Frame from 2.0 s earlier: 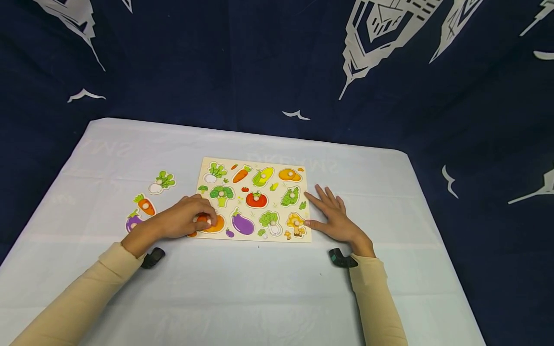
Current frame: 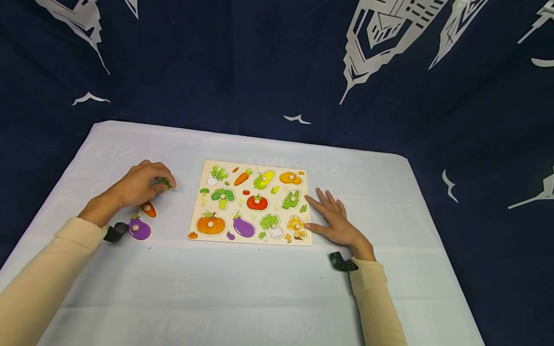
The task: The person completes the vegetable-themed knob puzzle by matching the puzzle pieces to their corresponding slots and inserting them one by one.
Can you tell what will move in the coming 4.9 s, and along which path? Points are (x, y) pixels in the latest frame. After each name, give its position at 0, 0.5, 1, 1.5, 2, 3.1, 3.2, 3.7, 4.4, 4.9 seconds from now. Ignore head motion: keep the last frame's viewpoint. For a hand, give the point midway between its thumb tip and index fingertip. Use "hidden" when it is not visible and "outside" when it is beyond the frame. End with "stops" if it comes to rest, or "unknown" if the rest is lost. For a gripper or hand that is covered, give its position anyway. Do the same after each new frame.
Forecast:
white radish puzzle piece with green leaves: (162, 184) (163, 184) (164, 184) (165, 184) (169, 185) (208, 177) (211, 175) (217, 176) stops
left hand: (177, 188) (173, 188) (169, 190) (170, 191) (173, 190) (211, 180) (213, 179) (220, 176) (223, 178) (218, 173)

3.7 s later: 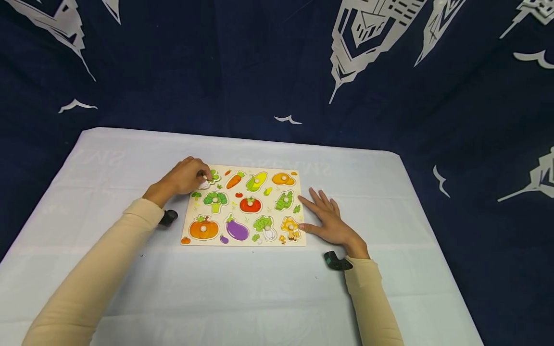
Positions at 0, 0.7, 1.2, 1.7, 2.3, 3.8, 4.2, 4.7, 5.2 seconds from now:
orange carrot puzzle piece: (138, 214) (138, 214) (138, 214) (138, 214) (138, 214) (139, 214) (139, 213) (150, 200) (175, 193)
left hand: (212, 179) (214, 181) (210, 176) (180, 185) (150, 212) (150, 217) (150, 217) (161, 202) (185, 194)

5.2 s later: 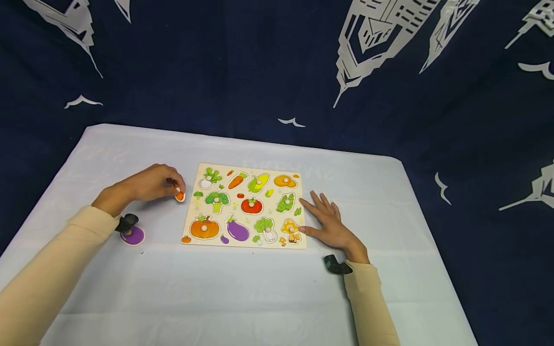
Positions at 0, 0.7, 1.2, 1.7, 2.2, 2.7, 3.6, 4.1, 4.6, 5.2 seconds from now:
orange carrot puzzle piece: (177, 191) (208, 187) (222, 184) (233, 181) stops
left hand: (187, 193) (218, 187) (231, 184) (240, 181) (242, 183) (244, 184) (223, 175) (195, 164) (160, 192) (136, 221)

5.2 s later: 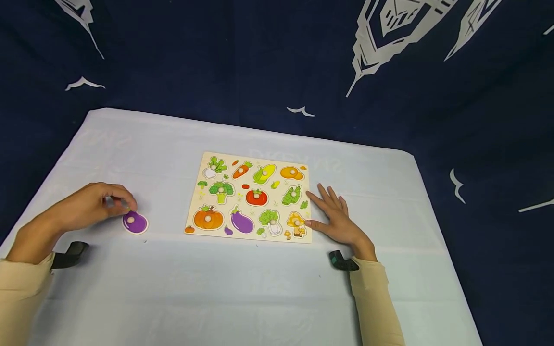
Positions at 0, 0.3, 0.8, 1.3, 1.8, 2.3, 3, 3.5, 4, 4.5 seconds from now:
purple eggplant puzzle piece: (134, 221) (134, 221) (135, 221) (138, 222) (153, 216) (176, 213) (211, 211) (235, 219) (243, 223) (243, 223)
left hand: (138, 211) (136, 220) (136, 224) (139, 226) (154, 220) (180, 215) (217, 212) (239, 218) (248, 224) (248, 225)

